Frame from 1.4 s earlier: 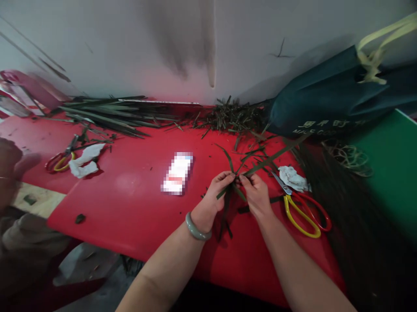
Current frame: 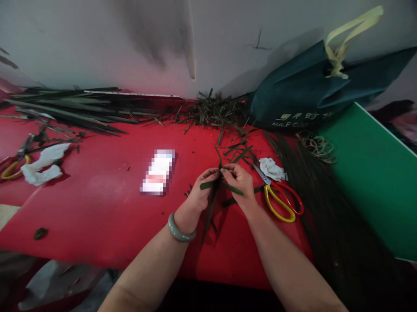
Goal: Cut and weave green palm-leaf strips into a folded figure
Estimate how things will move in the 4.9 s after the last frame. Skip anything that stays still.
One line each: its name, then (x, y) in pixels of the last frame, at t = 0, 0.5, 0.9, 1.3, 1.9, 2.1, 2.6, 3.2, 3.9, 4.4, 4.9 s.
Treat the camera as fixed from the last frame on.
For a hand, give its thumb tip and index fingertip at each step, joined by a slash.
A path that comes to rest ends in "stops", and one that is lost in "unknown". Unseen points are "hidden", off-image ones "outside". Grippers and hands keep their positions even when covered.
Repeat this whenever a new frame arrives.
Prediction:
right hand: (223, 170)/(223, 170) (246, 168)/(244, 167) (332, 183)/(335, 178) (293, 172)/(303, 160) (303, 163)/(313, 153) (252, 165)/(250, 160) (218, 167)/(218, 171) (221, 168)/(220, 171) stops

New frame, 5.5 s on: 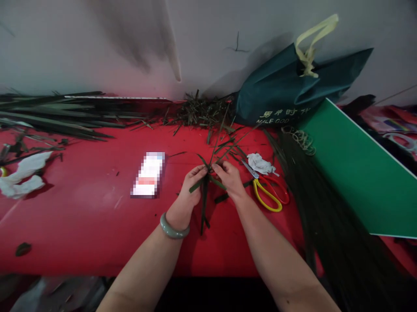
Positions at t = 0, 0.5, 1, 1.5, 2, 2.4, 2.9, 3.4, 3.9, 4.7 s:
left hand: (208, 170)/(208, 166) (215, 179)/(213, 163) (210, 170)/(209, 169) (209, 171)/(208, 169) (206, 168)/(205, 165) (208, 168)/(209, 169) (208, 172)/(200, 165) (208, 173)/(206, 163) (203, 168)/(201, 165) (201, 167)/(199, 165)
right hand: (214, 165)/(214, 168) (221, 160)/(220, 162) (212, 166)/(212, 171) (213, 165)/(212, 170) (216, 162)/(215, 164) (217, 163)/(214, 165) (211, 169)/(215, 177) (210, 168)/(216, 177) (208, 170)/(208, 165) (207, 170)/(204, 163)

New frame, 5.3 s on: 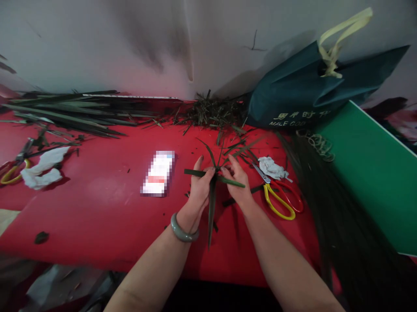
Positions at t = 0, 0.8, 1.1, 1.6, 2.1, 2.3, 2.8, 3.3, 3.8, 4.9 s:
woven green palm-leaf figure: (217, 171) (221, 171) (223, 172) (220, 169) (221, 173) (220, 174) (221, 175) (233, 173) (219, 172) (224, 167)
left hand: (214, 168)/(203, 157) (220, 172)/(218, 165) (222, 173)/(223, 174) (218, 171)/(220, 171) (217, 171)/(222, 175) (216, 171)/(223, 176) (218, 171)/(226, 181) (215, 169)/(214, 170) (215, 171)/(214, 170) (197, 165)/(195, 159)
right hand: (222, 169)/(226, 155) (227, 164)/(228, 170) (229, 165)/(231, 172) (226, 167)/(224, 171) (224, 172)/(219, 169) (224, 174)/(219, 166) (222, 174)/(219, 170) (233, 165)/(236, 164) (223, 174)/(219, 165) (222, 172)/(222, 168)

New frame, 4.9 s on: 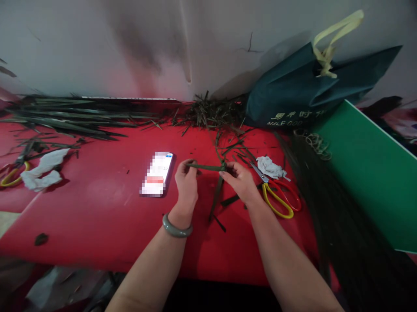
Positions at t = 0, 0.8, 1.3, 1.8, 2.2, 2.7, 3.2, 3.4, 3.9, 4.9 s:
woven green palm-leaf figure: (222, 167) (218, 172) (218, 174) (216, 173) (218, 175) stops
left hand: (195, 165)/(193, 160) (215, 175)/(218, 171) (213, 175)/(216, 172) (211, 175)/(214, 172) (213, 177)/(216, 175) stops
right hand: (220, 172)/(221, 168) (220, 180)/(217, 173) (224, 173)/(221, 171) (220, 176)/(217, 173) (222, 178)/(218, 177) (222, 179)/(220, 179) (222, 179)/(219, 180) (222, 181)/(221, 181) (222, 179)/(219, 179) (223, 181)/(223, 183)

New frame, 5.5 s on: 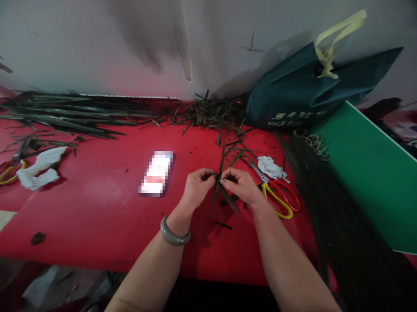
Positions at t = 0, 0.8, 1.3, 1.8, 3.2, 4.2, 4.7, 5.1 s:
right hand: (221, 180)/(222, 183) (222, 179)/(222, 181) (224, 183)/(225, 185) (226, 181)/(227, 182) (220, 182)/(223, 181) (224, 179)/(222, 179) (221, 179)/(216, 177) (223, 178)/(219, 175)

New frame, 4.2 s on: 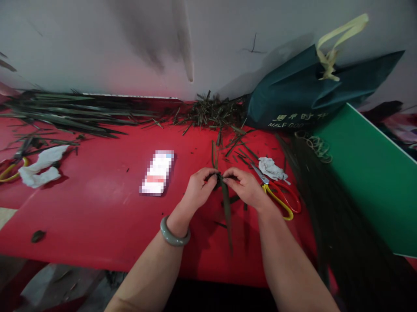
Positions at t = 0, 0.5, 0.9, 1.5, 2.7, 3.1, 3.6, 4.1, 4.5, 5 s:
left hand: (215, 177)/(220, 174) (213, 175)/(215, 175) (215, 175)/(216, 172) (214, 176)/(215, 170) (214, 176)/(217, 169) (211, 173)/(211, 170) (216, 178)/(218, 173) (216, 179)/(218, 175) (215, 178)/(216, 176) (216, 180)/(219, 178)

